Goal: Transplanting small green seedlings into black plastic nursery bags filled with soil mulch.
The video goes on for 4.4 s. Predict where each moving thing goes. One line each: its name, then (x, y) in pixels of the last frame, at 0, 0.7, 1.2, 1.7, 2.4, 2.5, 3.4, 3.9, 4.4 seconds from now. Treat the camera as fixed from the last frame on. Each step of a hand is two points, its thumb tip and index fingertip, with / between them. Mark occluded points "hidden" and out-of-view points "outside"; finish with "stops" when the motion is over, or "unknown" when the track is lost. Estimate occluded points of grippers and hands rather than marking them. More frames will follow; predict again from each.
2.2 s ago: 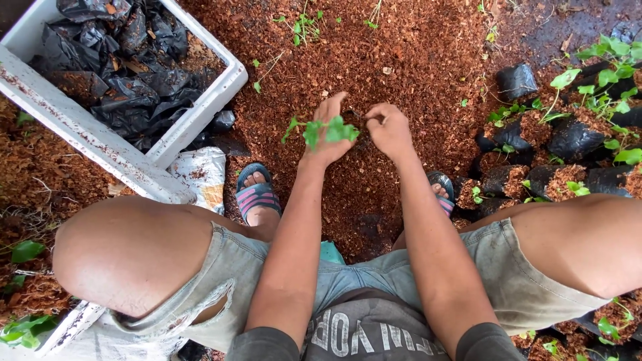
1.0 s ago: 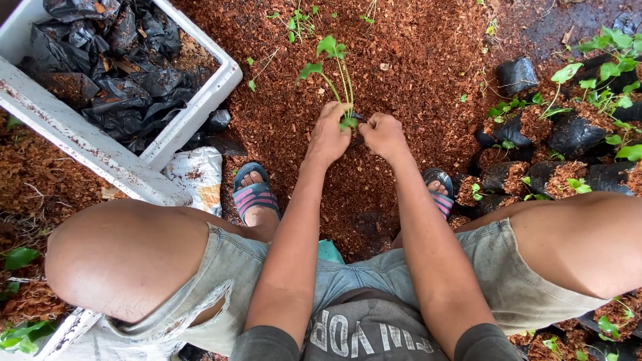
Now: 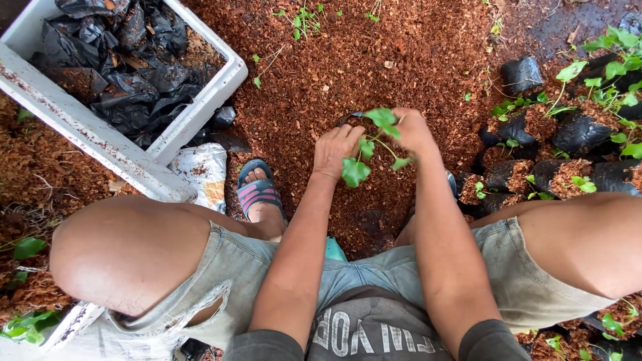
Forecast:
left hand: (359, 138)/(360, 132) (357, 136)/(362, 131) (354, 128)/(352, 125) (351, 128)/(348, 126) (347, 134)/(349, 115) (346, 132)/(349, 115) (354, 126)/(354, 123) (356, 130)/(354, 126) (360, 129)/(350, 138)
right hand: (381, 131)/(383, 125) (369, 129)/(361, 122) (363, 130)/(360, 128) (368, 128)/(363, 121) (364, 133)/(364, 120) (363, 135)/(361, 122) (377, 139)/(377, 133) (372, 133)/(370, 123) (371, 130)/(372, 118)

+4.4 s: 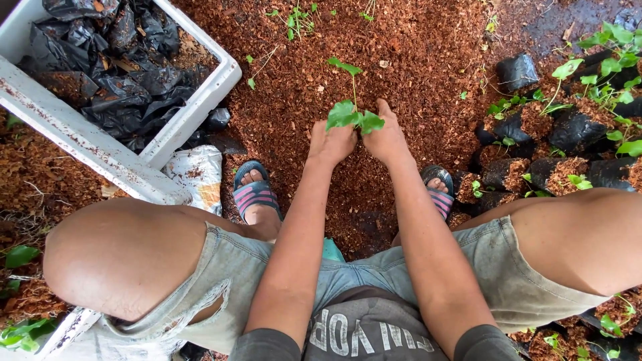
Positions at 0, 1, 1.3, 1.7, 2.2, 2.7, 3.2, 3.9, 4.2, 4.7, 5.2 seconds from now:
left hand: (356, 128)/(346, 137) (345, 131)/(344, 108) (344, 132)/(342, 117) (344, 125)/(344, 105) (349, 126)/(346, 125) (349, 128)/(351, 127) (350, 129)/(354, 128) (345, 130)/(347, 120) (340, 125)/(343, 114) (349, 130)/(348, 128) (353, 127)/(348, 125)
right hand: (367, 129)/(368, 117) (375, 118)/(374, 108) (370, 112)/(364, 106) (374, 113)/(371, 120) (368, 139)/(373, 127) (371, 144)/(372, 135) (374, 120)/(366, 106) (360, 131)/(362, 118) (368, 126)/(370, 118) (363, 128)/(357, 119) (367, 126)/(375, 110)

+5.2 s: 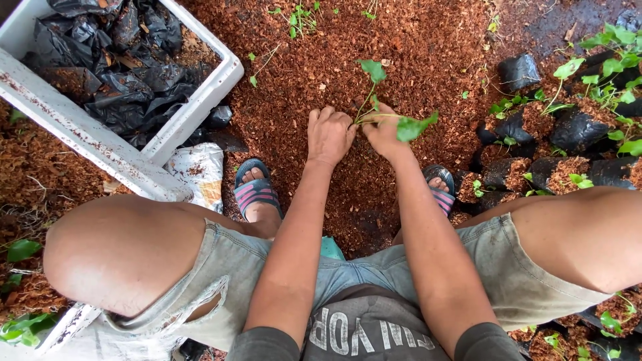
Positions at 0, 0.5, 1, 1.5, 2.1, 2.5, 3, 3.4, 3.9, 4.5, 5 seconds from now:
left hand: (354, 125)/(349, 123) (359, 123)/(348, 118) (349, 119)/(343, 121) (351, 123)/(346, 118) (342, 124)/(339, 112) (353, 124)/(351, 108) (351, 127)/(348, 118) (352, 126)/(347, 121) (350, 125)/(348, 122) (351, 128)/(349, 126) (346, 131)/(347, 100)
right hand: (368, 124)/(376, 108) (363, 164)/(366, 156) (374, 122)/(367, 112) (362, 131)/(359, 119) (373, 112)/(366, 113) (373, 119)/(366, 123) (359, 146)/(369, 134) (371, 143)/(372, 138) (371, 110)/(363, 101) (366, 122)/(356, 119) (367, 123)/(367, 103)

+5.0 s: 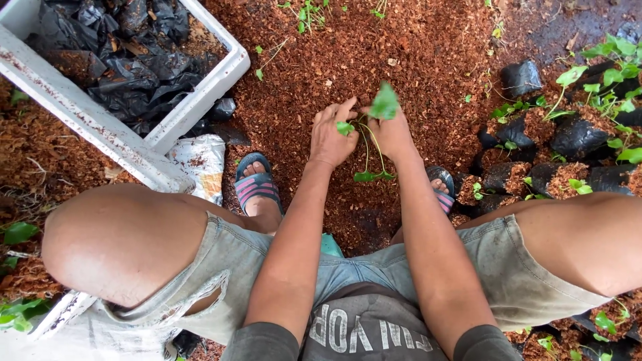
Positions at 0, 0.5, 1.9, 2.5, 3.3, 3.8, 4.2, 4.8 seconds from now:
green seedling in black nursery bag: (359, 123) (360, 123) (361, 121) (358, 127) (546, 110) outside outside outside
left hand: (351, 130)/(353, 99) (350, 123)/(353, 103) (348, 126)/(350, 115) (351, 119)/(350, 111) (364, 102)/(360, 89) (370, 99)/(374, 89) (382, 105)/(386, 97) (383, 109)/(385, 102)
right hand: (373, 122)/(374, 102) (369, 129)/(368, 122) (367, 123)/(365, 118) (370, 125)/(368, 133) (585, 125)/(569, 142) outside outside outside

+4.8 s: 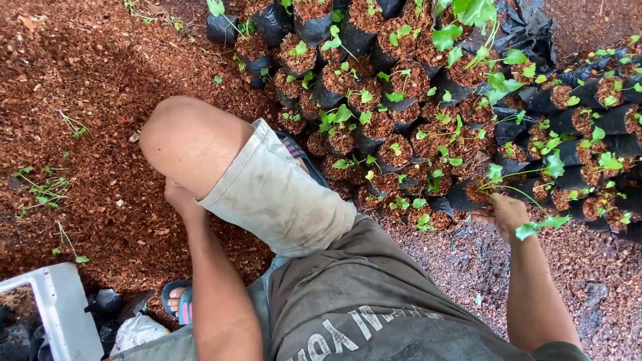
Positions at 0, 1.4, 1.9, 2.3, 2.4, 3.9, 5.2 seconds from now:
green seedling in black nursery bag: (469, 195) (439, 213) (420, 231) (420, 231) (420, 231) hidden hidden
left hand: (190, 172)/(186, 167) (188, 176)/(185, 177) (186, 182)/(187, 175) (203, 185)/(202, 179) (200, 189)/(199, 183) (90, 274)/(87, 272) (109, 217)/(103, 213)
right hand: (491, 197)/(486, 202) (451, 223)/(448, 224) (442, 224)/(439, 231) (389, 194)/(380, 209) (342, 174)/(328, 181) (183, 217)/(171, 207) (129, 171)/(126, 183)

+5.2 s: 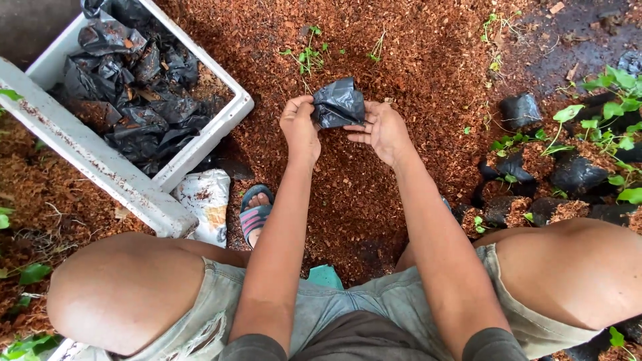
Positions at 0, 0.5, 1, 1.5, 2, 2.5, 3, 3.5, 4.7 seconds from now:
empty black plastic nursery bag: (338, 104) (350, 112) (350, 118) (357, 138) (375, 135) (379, 143) (378, 141) (370, 132) (350, 117)
left hand: (310, 105)/(311, 99) (336, 102)/(326, 93) (331, 115)/(331, 108) (344, 127)/(347, 118) (361, 135)/(369, 134) (370, 137)/(380, 136) (365, 143)/(374, 135) (359, 140)/(361, 131) (335, 123)/(338, 108)
right hand: (371, 105)/(353, 105) (357, 121)/(356, 119) (371, 119)/(371, 121) (363, 131)/(372, 115) (387, 128)/(390, 113) (387, 140)/(387, 121) (387, 136)/(388, 119) (381, 119)/(380, 117) (364, 143)/(368, 132)

